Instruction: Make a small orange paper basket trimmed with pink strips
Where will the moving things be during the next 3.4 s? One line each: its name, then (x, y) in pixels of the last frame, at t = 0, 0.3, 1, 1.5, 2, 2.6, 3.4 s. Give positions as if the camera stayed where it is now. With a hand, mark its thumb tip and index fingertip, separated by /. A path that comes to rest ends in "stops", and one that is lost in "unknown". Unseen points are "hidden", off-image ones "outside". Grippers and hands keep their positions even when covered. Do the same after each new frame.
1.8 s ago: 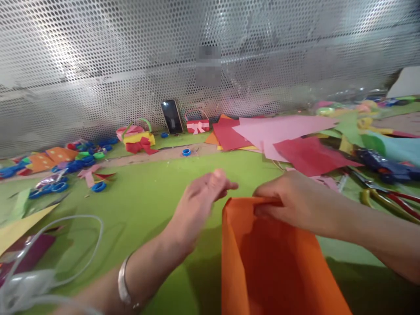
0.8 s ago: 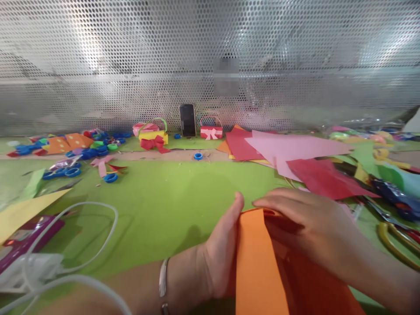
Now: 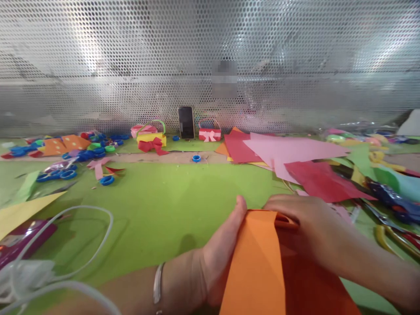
orange paper sheet: (276, 267) (263, 263) (232, 160) (241, 164) (238, 161) (228, 169) (230, 166)
right hand: (267, 225)/(267, 229) (264, 214)/(275, 221) (254, 198)/(251, 194) (254, 194)/(258, 194) (256, 185)/(254, 185) (265, 185)/(258, 182) (254, 185)/(258, 197)

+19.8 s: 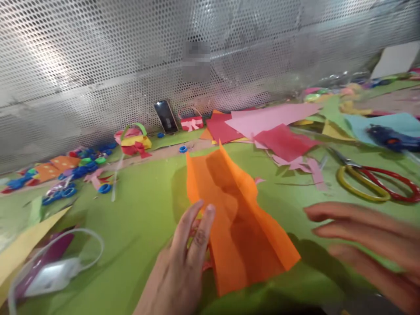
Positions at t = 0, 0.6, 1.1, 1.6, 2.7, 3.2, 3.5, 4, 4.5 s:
orange paper sheet: (235, 219) (231, 219) (228, 217) (228, 216) (229, 215) (230, 223) (233, 231) (228, 213) (223, 207)
left hand: (196, 243)/(212, 211) (220, 266)/(231, 261) (232, 262)/(243, 260) (254, 282)/(244, 251) unknown
right hand: (322, 246)/(305, 239) (282, 270)/(262, 251) (275, 257)/(257, 255) (273, 255)/(247, 245) (258, 280)/(243, 235) (258, 300)/(241, 254) (272, 247)/(245, 216) (260, 213)/(243, 205) (260, 219)/(232, 194)

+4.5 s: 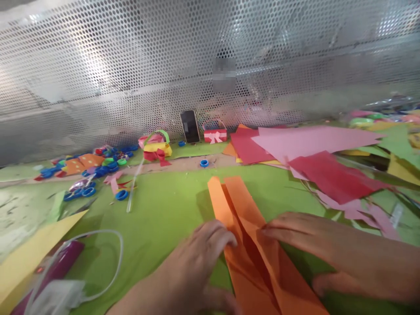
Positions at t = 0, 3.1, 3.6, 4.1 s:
orange paper sheet: (253, 247) (262, 256) (263, 263) (255, 224)
left hand: (247, 314)/(234, 249) (230, 258)/(246, 248) (234, 279)/(255, 270) (221, 279)/(237, 263)
right hand: (305, 278)/(266, 233) (286, 254)/(273, 266) (349, 308)/(272, 278) (283, 244)/(280, 252)

